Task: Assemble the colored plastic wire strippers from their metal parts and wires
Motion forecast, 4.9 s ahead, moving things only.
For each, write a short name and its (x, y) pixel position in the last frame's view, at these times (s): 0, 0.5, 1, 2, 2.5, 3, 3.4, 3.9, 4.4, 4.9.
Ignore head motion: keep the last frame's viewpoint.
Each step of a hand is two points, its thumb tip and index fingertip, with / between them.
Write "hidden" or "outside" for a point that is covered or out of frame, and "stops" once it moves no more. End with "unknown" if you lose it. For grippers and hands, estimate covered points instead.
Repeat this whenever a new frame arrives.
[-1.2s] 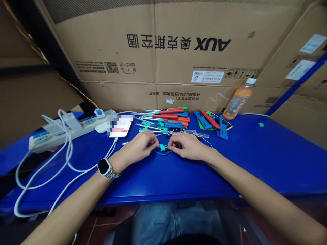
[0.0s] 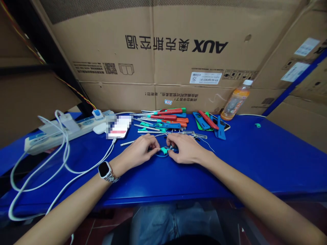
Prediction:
left hand: (159, 148)/(158, 151) (155, 147)/(155, 151) (153, 147)/(154, 151) (157, 147)/(157, 151) (157, 154)/(159, 158) (156, 153)/(157, 157) (157, 153)/(157, 157) (157, 154)/(159, 155) (157, 129)/(158, 129) (156, 135)/(160, 119)
right hand: (171, 151)/(170, 147) (172, 152)/(169, 149) (171, 153)/(169, 150) (162, 153)/(167, 147) (164, 151)/(163, 147) (163, 150)/(163, 148) (164, 150)/(163, 148) (163, 147)/(160, 143) (169, 129)/(166, 125) (172, 132)/(168, 127)

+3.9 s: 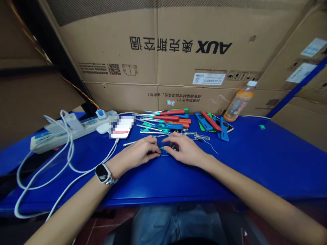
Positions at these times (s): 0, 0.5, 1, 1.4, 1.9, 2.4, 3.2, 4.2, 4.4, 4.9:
blue handle body with long metal tube: (164, 152) (167, 150) (167, 150) (167, 150) (165, 152) (167, 152) (171, 138) (123, 151) (123, 150) (160, 138)
blue plastic handle cover: (174, 127) (171, 125) (172, 131) (171, 142) (171, 148) (171, 149) (173, 139) (122, 159) (123, 157) hidden
left hand: (160, 154)/(161, 156) (160, 130)/(161, 130) (158, 136)/(163, 120) (158, 148)/(159, 141) (155, 152)/(155, 150) (155, 152)/(154, 151) (158, 130)/(159, 119) (147, 127)/(144, 132) (150, 127)/(147, 134) (162, 139)/(155, 149)
right hand: (165, 147)/(162, 144) (171, 129)/(169, 125) (174, 133)/(171, 128) (175, 146)/(172, 137) (175, 153)/(172, 145) (174, 154)/(174, 148) (169, 141)/(172, 149) (148, 127)/(150, 128) (151, 123)/(152, 124) (188, 117)/(183, 116)

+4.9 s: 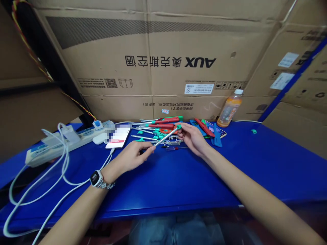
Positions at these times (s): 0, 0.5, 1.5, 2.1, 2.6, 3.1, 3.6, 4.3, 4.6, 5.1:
blue handle body with long metal tube: (151, 148) (151, 148) (155, 150) (150, 155) (149, 152) (153, 149) (155, 141) (164, 151) (164, 159) (160, 164)
green plastic trigger: hidden hidden hidden hidden (148, 150) (151, 146) (154, 143) hidden hidden hidden
blue plastic handle cover: hidden hidden hidden hidden (146, 153) (152, 151) (155, 140) (168, 151) (168, 157) (166, 162)
green plastic collar: (179, 127) (173, 133) (159, 147) (154, 152) (163, 143) (161, 144) (165, 130) (159, 146) (156, 153) (153, 163)
left hand: (156, 148)/(150, 158) (156, 149)/(150, 159) (160, 151)/(158, 155) (154, 135)/(161, 132) (158, 155)/(157, 149) (160, 152)/(154, 151) (166, 138)/(163, 135) (159, 151)/(159, 143) (166, 163)/(164, 157) (160, 170)/(160, 161)
right hand: (180, 125)/(176, 125) (174, 131)/(169, 131) (159, 143)/(162, 143) (151, 152)/(157, 150) (161, 138)/(168, 142) (159, 140)/(167, 144) (161, 138)/(167, 141) (166, 153)/(163, 150) (165, 164)/(165, 158) (172, 152)/(171, 149)

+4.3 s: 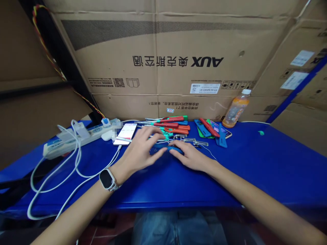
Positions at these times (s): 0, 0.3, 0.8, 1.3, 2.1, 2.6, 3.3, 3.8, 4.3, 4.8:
blue handle body with long metal tube: (169, 149) (169, 157) (165, 162) (158, 163) (158, 163) (158, 163) (158, 163) (158, 163) (167, 160) (167, 159)
blue plastic handle cover: (173, 149) (173, 155) (170, 160) (167, 161) (167, 161) (167, 161) (167, 161) (167, 161) (172, 157) (172, 157)
green plastic collar: (164, 144) (162, 151) (158, 160) (142, 166) (142, 166) (142, 166) (142, 166) (142, 166) hidden hidden
small screwdriver with purple handle: hidden hidden (178, 147) (165, 128) (166, 134) (174, 128) (175, 127) (178, 127) (184, 131) (182, 132)
left hand: (165, 149)/(164, 141) (171, 161)/(169, 155) (165, 168)/(164, 158) (163, 146)/(165, 144) (161, 147)/(162, 148) (161, 150)/(160, 147) (161, 146)/(161, 148) (164, 147)/(164, 148) (177, 162)/(177, 155) (176, 161)/(176, 154)
right hand: (171, 152)/(168, 149) (170, 162)/(170, 156) (176, 150)/(175, 147) (162, 127)/(166, 126) (161, 136)/(163, 137) (170, 129)/(171, 129) (170, 128)/(172, 129) (172, 128)/(176, 130) (179, 134)/(182, 136) (177, 135)/(180, 137)

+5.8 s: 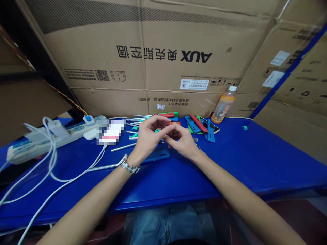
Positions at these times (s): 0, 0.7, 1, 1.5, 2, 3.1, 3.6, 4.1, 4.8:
left hand: (176, 126)/(172, 123) (177, 127)/(172, 126) (173, 127)/(179, 124) (177, 127)/(172, 126) (176, 129)/(176, 123) (169, 128)/(172, 121) (168, 157)/(168, 151) stops
right hand: (161, 137)/(164, 134) (161, 138)/(166, 134) (168, 135)/(169, 137) (163, 136)/(174, 136) (165, 136)/(170, 138) (167, 135)/(168, 136) (163, 133)/(164, 121) (164, 127)/(177, 128) (163, 125)/(168, 126)

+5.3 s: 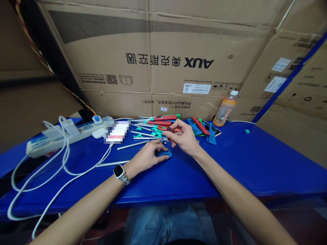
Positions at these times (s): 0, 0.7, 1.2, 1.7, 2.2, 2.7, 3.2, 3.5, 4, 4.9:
blue handle body with long metal tube: (159, 155) (160, 154) (159, 155) (159, 155) (153, 156) (161, 126) (161, 115) (162, 114) (165, 113) (165, 113)
blue plastic handle cover: (165, 154) (165, 153) (164, 154) (164, 154) (159, 155) (166, 125) (165, 114) (165, 114) (170, 112) (170, 112)
small screwdriver with purple handle: (170, 133) (173, 133) (172, 133) (178, 127) (176, 142) (180, 151) stops
left hand: (170, 157)/(170, 152) (170, 156)/(169, 152) (170, 157)/(170, 152) (170, 158)/(170, 150) (154, 161)/(154, 154) (157, 129)/(162, 121) (153, 115)/(157, 115) (153, 115)/(157, 113) (181, 128)/(182, 127) (189, 122)/(190, 121)
right hand: (162, 133)/(173, 131) (171, 131)/(172, 130) (169, 134)/(172, 131) (175, 127)/(176, 125) (170, 144)/(171, 145) (169, 130)/(166, 125) (169, 114)/(167, 113) (171, 114)/(169, 112) (194, 128)/(191, 126) (199, 127)/(197, 125)

